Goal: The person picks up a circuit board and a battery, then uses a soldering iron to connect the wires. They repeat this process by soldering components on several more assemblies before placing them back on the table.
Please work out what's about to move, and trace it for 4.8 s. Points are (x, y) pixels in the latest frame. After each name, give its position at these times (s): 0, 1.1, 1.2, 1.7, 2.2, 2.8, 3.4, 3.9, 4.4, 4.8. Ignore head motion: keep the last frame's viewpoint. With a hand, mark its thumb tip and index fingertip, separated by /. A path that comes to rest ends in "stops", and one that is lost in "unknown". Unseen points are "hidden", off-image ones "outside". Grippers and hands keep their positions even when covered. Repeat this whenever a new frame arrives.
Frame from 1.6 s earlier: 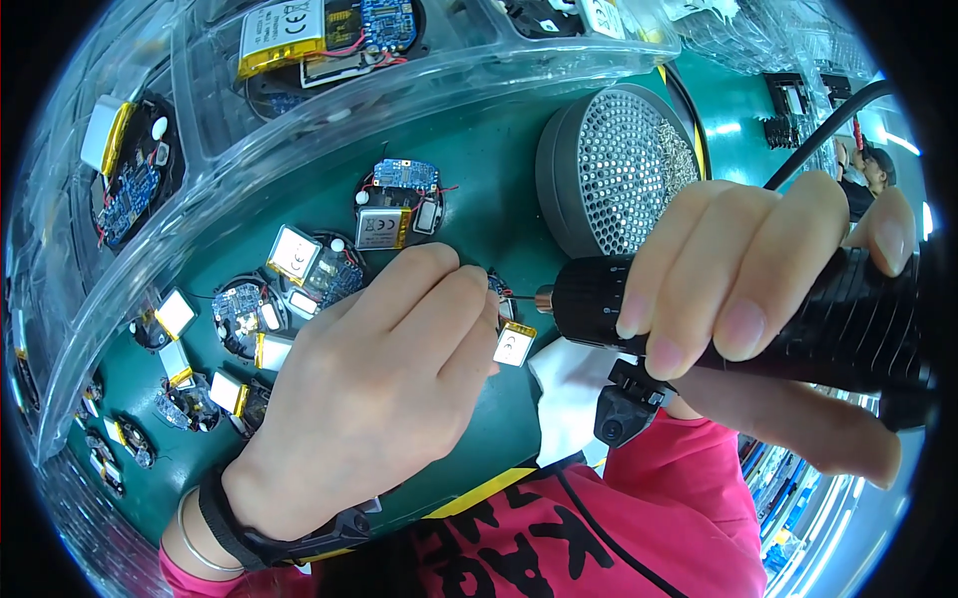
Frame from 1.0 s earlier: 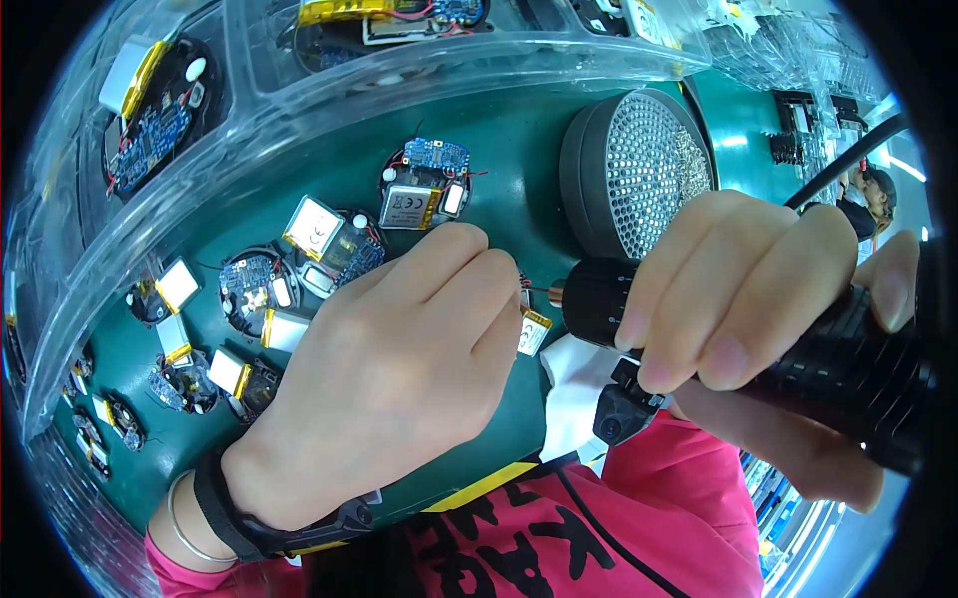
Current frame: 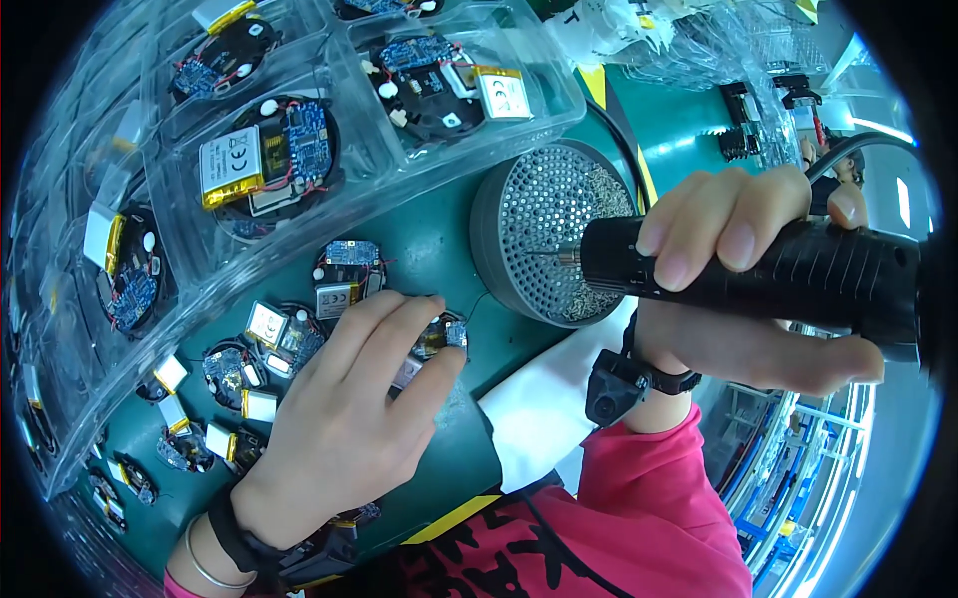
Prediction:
black electric screwdriver: (744, 266) (673, 381) (664, 402) (741, 319) (739, 273) (739, 333) (682, 364) (669, 380) (709, 295) (699, 312)
round circuit board assembly with battery: (434, 344) (441, 345) (439, 344) (432, 339) (439, 341) (446, 339) (448, 340) (454, 338) (458, 335) (460, 343)
left hand: (424, 397)/(448, 358) (428, 392)/(431, 340) (427, 390)/(430, 342) (412, 388)/(442, 345) (415, 384)/(454, 351) (421, 382)/(459, 349) (427, 387)/(449, 348) (431, 388)/(450, 350) (439, 389)/(452, 362) (441, 388)/(442, 381)
right hand: (848, 433)/(861, 202) (740, 586)/(817, 343) (715, 583)/(785, 377) (848, 471)/(872, 268) (843, 447)/(863, 219) (837, 505)/(877, 283) (786, 560)/(825, 242) (776, 570)/(794, 264) (861, 414)/(809, 188) (837, 454)/(821, 238)

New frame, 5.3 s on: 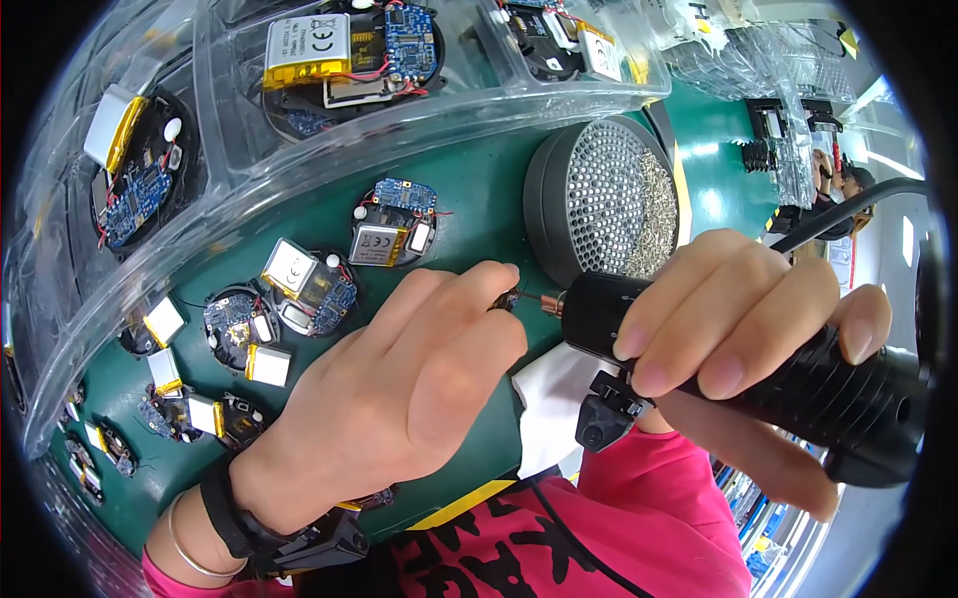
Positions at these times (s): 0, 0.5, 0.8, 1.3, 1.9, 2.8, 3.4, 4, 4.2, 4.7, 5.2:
black electric screwdriver: (737, 356) (750, 344) (799, 288) (788, 267) (792, 289) (747, 337) (734, 350) (748, 342) (786, 299) (791, 273) (776, 331)
round circuit board assembly with battery: (500, 302) (489, 291) (468, 218) (426, 195) stops
round circuit board assembly with battery: (395, 220) (395, 220) (376, 219) (420, 304) (490, 311) (489, 314) (490, 314) (496, 316) (496, 314) (499, 324) (498, 321)
left hand: (469, 353)/(488, 330) (458, 348)/(482, 314) (412, 307)/(452, 214) (436, 321)/(453, 265) (470, 355)/(492, 304) (464, 364)/(490, 311) (465, 368)/(495, 304) (460, 357)/(490, 305) (465, 359)/(482, 314) (472, 372)/(496, 337) (475, 366)/(486, 324)
right hand: (768, 552)/(850, 328) (815, 509)/(883, 314) (854, 461)/(895, 282) (862, 433)/(885, 234) (861, 456)/(896, 264) (827, 533)/(883, 220) (821, 528)/(867, 242) (847, 488)/(876, 242) (868, 456)/(890, 254) (863, 466)/(894, 231) (863, 467)/(897, 292)

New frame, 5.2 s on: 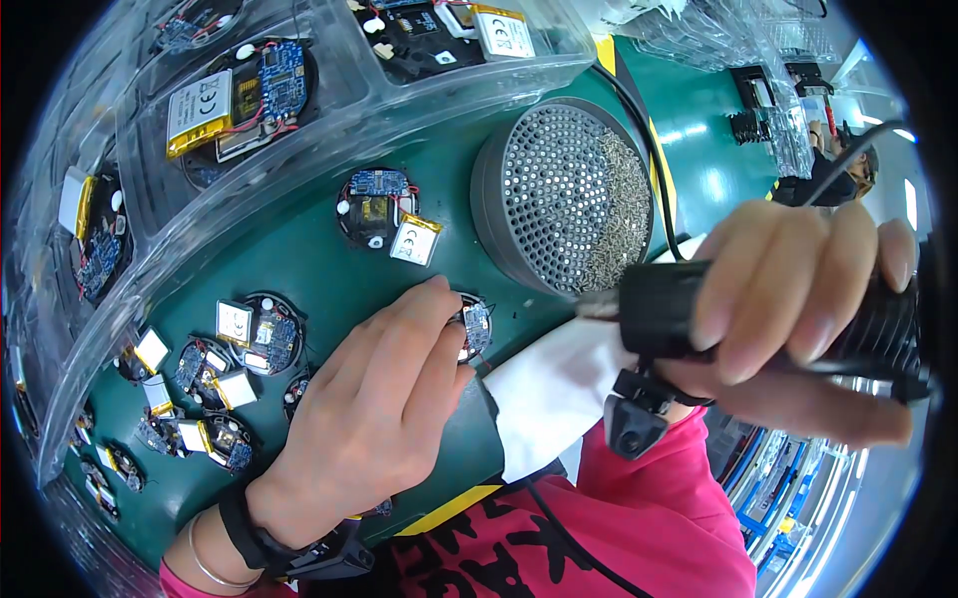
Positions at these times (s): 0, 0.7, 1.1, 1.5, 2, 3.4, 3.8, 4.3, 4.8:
black electric screwdriver: (766, 317) (718, 399) (709, 390) (780, 268) (777, 250) (717, 350) (704, 348) (704, 348) (758, 276)
round circuit board assembly with battery: (377, 208) (377, 208) (377, 208) (377, 208) (377, 208) (377, 208) (377, 208) (377, 208) (373, 180)
round circuit board assembly with battery: (460, 327) (460, 326) (456, 325) (457, 325) (452, 324) (452, 325) (457, 322) (460, 320) (422, 253)
left hand: (447, 372)/(448, 331) (452, 370)/(440, 329) (452, 374)/(439, 329) (448, 371)/(446, 316) (448, 372)/(457, 307) (449, 372)/(457, 350) (440, 365)/(448, 327) (449, 370)/(448, 328) (443, 346)/(436, 280)
right hand: (874, 469)/(908, 262) (822, 544)/(887, 288) (799, 556)/(871, 298) (870, 446)/(894, 229) (874, 433)/(882, 211) (842, 479)/(854, 275) (788, 573)/(877, 271) (831, 500)/(831, 196) (879, 410)/(863, 188)

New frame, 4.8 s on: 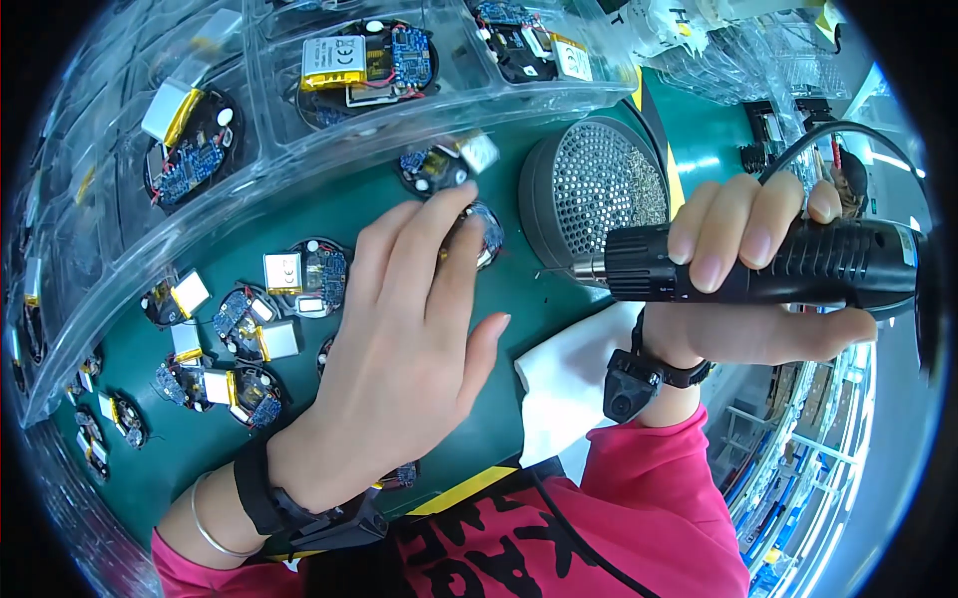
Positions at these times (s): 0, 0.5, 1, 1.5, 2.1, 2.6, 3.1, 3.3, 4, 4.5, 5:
black electric screwdriver: (756, 265) (745, 285) (743, 288) (749, 291) (754, 286) (727, 322) (714, 334) (703, 346) (778, 275) (774, 263) (790, 291)
round circuit board assembly with battery: (434, 166) (471, 137) stops
round circuit board assembly with battery: (254, 396) (254, 396) (254, 396) (254, 396) (472, 326) (482, 318) (483, 320) (483, 316) (500, 324) (492, 320) (489, 322)
round circuit board assembly with battery: (249, 321) (249, 321) (249, 321) (249, 312) (260, 253) stops
left hand: (478, 324)/(484, 259) (490, 333)/(498, 314) (493, 345)/(502, 322) (459, 400)/(440, 308) (454, 382)/(481, 320) (465, 365)/(473, 316) (462, 371)/(479, 316) (458, 358)/(469, 315) (480, 368)/(492, 327) (479, 359)/(484, 325) (442, 249)/(466, 217)
right hand: (866, 382)/(835, 190) (865, 381)/(824, 185) (864, 380)/(822, 189) (860, 406)/(822, 197) (860, 410)/(813, 200) (788, 512)/(806, 259) (786, 525)/(815, 241) (765, 542)/(812, 275) (860, 431)/(862, 226) (857, 420)/(852, 203) (867, 431)/(871, 252)

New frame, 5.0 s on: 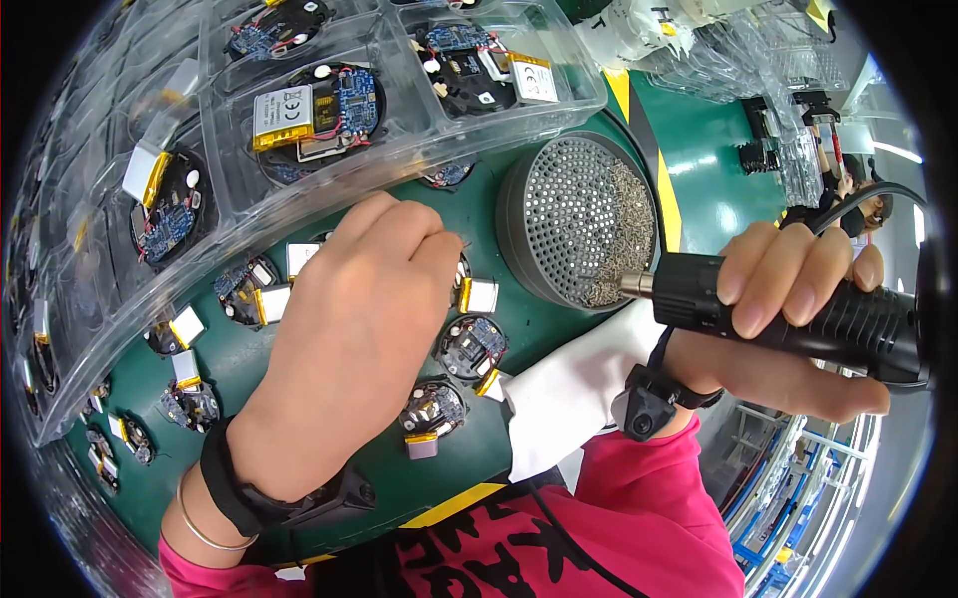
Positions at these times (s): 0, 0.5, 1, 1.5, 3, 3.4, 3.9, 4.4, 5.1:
black electric screwdriver: (781, 309) (728, 351) (701, 359) (693, 377) (762, 313) (700, 354) (694, 360) (698, 365) (718, 302)
round circuit board assembly with battery: (470, 345) (470, 345) (479, 343) (479, 345) (480, 339) (480, 339) (479, 339) (490, 338) (454, 257)
left hand: (423, 274)/(444, 243) (415, 273)/(444, 246) (444, 395)/(465, 364) (446, 394)/(448, 362) (457, 390)/(466, 346) (457, 386)/(469, 345) (445, 385)/(455, 340) (450, 384)/(459, 340) (462, 349)/(472, 321)
right hand: (862, 456)/(871, 267) (797, 521)/(828, 296) (751, 535)/(776, 296) (799, 502)/(785, 243) (853, 479)/(884, 282) (791, 561)/(821, 249) (800, 513)/(794, 224) (824, 481)/(811, 236) (862, 390)/(798, 185)

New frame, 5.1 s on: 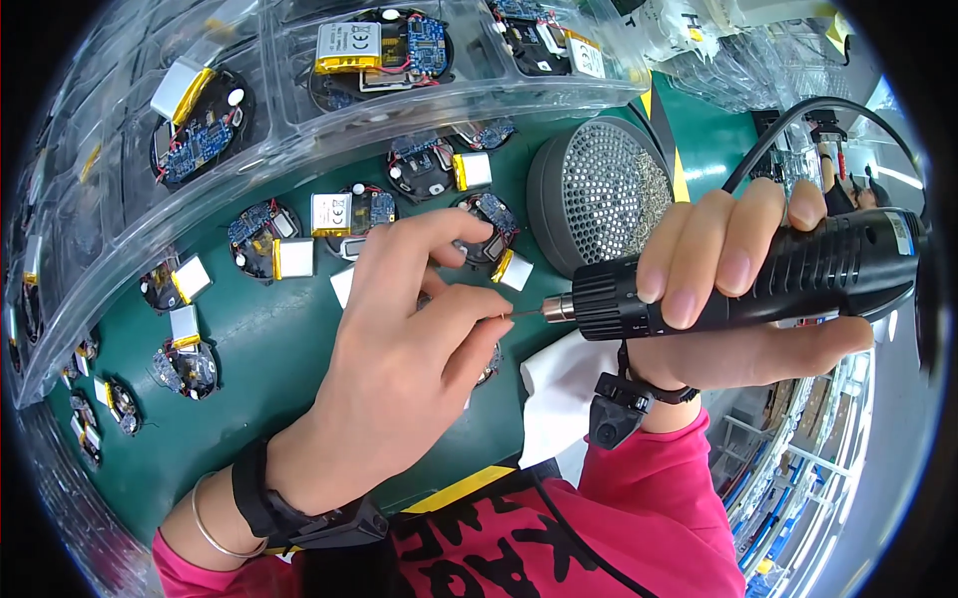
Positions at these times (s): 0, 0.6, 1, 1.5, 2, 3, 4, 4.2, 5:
black electric screwdriver: (744, 280) (748, 270) (741, 275) (738, 277) (733, 272) (771, 243) (708, 386) (710, 392) (786, 261)
round circuit board assembly with battery: (477, 360) hidden hidden hidden hidden (489, 318) (489, 305) (492, 306) (492, 315)
left hand: (481, 324)/(497, 293) (493, 335)/(499, 320) (486, 345)/(502, 333) (484, 351)/(496, 340) (491, 373)/(492, 348) (484, 370)/(508, 330) (485, 356)/(500, 311) (487, 359)/(502, 311) (470, 368)/(505, 328)
right hand: (871, 370)/(819, 175) (876, 338)/(810, 187) (876, 348)/(802, 182) (873, 355)/(806, 171) (866, 336)/(781, 161) (859, 336)/(768, 192) (747, 539)/(781, 364) (743, 566)/(793, 367) (864, 389)/(855, 219)

